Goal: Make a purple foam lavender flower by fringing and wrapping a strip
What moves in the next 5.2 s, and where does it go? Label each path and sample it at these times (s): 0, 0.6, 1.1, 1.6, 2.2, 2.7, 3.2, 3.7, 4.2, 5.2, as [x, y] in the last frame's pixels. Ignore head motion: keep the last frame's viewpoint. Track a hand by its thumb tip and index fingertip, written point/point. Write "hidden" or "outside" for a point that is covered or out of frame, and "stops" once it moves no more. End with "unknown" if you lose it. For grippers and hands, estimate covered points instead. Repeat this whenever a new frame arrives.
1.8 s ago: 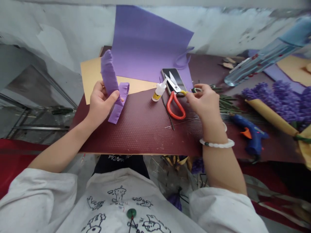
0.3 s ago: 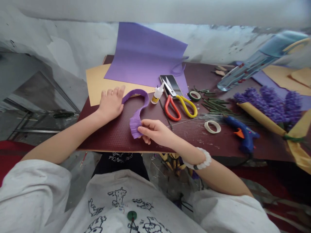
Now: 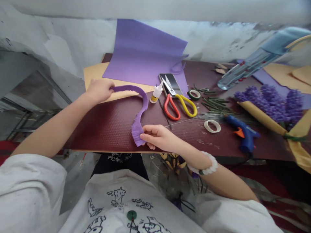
fringed purple foam strip: [144, 99] [129, 107] stops
blue hot glue gun: [244, 131] [244, 131] [244, 131] [246, 130] [254, 123] [240, 118] [193, 117] [168, 130] [162, 133] [164, 131]
right hand: [138, 137]/[143, 140] [136, 141]/[136, 121] [167, 130]/[164, 116] [241, 135]/[253, 133] [236, 134]/[263, 136] [223, 129]/[243, 126] [184, 130]/[202, 121] [170, 142]/[175, 131] [167, 145]/[167, 133] [168, 145]/[171, 130]

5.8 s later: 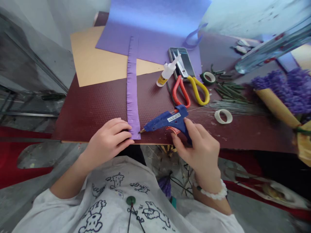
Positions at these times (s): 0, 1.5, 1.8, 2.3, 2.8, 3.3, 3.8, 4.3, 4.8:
blue hot glue gun: [171, 120] [170, 121] [170, 118] [178, 114] [176, 114] [180, 116] [176, 118] [201, 113] [270, 129]
right hand: [174, 134]/[181, 117] [169, 136]/[177, 122] [168, 134]/[179, 118] [178, 131]/[192, 125] [181, 130]/[190, 130] [186, 130]/[203, 125] [183, 132]/[203, 132] [201, 130]/[229, 128] [260, 142]/[280, 142]

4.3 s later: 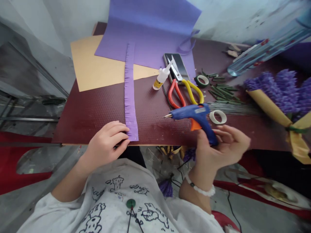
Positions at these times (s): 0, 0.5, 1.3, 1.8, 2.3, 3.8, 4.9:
blue hot glue gun: [195, 115] [263, 128] [247, 119] [246, 119] [248, 120] stops
long green stem wire: [166, 98] [166, 98] [166, 98] [166, 98] [168, 100] [184, 77] [137, 130]
left hand: [126, 140]/[129, 141] [125, 140]/[128, 139] [125, 138]/[128, 139] [126, 143]/[129, 138] [124, 140]/[129, 139] [130, 141]/[128, 133] [109, 103]/[112, 106]
right hand: [196, 130]/[223, 128] [256, 142]/[274, 141] [242, 133]/[253, 128] [235, 130]/[253, 121] [182, 120]/[175, 117] [158, 132]/[165, 126] [182, 160]/[170, 157]

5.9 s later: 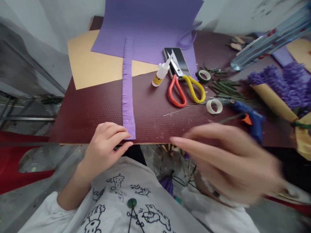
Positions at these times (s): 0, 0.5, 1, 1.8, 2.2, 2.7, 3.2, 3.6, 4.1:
long green stem wire: [158, 124] [171, 124] [172, 128] [171, 126] [170, 125] [169, 124] [168, 122] stops
left hand: [129, 142]/[131, 138] [128, 142]/[131, 138] [126, 143]/[134, 140] [128, 139]/[131, 138] [127, 138]/[129, 136] [126, 134]/[127, 134] [128, 133]/[129, 134] [123, 138]/[127, 134] [128, 133]/[129, 134]

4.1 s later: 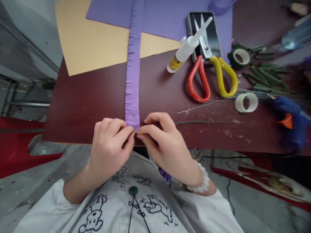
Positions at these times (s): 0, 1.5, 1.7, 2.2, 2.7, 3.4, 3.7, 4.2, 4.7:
fringed purple foam strip: [133, 67] [134, 65] [134, 64] [135, 59] [133, 65] stops
long green stem wire: [181, 123] [181, 126] [181, 124] [178, 113] [183, 112] [179, 111] [179, 111] [174, 122] [177, 119]
left hand: [131, 132]/[132, 133] [127, 130]/[130, 128] [127, 127]/[129, 126] [129, 127]/[130, 122] [128, 125]/[128, 126] [127, 125]/[128, 125] [127, 121]/[128, 123] [125, 129]/[127, 129] [125, 122]/[127, 122]
right hand: [143, 133]/[139, 135] [135, 124]/[136, 127] [138, 127]/[135, 125] [137, 122]/[134, 124] [138, 129]/[136, 128] [135, 123]/[133, 123] [135, 127]/[132, 125] [132, 122]/[133, 127] [135, 126]/[132, 124]

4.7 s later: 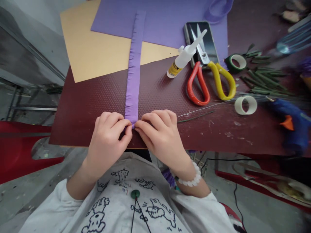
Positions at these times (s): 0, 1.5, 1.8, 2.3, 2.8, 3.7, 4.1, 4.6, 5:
fringed purple foam strip: [134, 71] [135, 72] [135, 73] [135, 72] [134, 73] [134, 80] [134, 78] [134, 79] [133, 81]
left hand: [128, 126]/[130, 126] [127, 125]/[129, 124] [127, 127]/[127, 122] [127, 122]/[128, 120] [127, 125]/[127, 119] [127, 129]/[129, 129] [127, 131]/[130, 127] [127, 125]/[128, 126] [125, 130]/[125, 125]
right hand: [138, 129]/[135, 127] [137, 128]/[134, 126] [135, 126]/[133, 124] [137, 125]/[133, 121] [135, 123]/[132, 124] [136, 132]/[132, 131] [135, 126]/[133, 130] [136, 129]/[133, 128] [131, 127]/[131, 130]

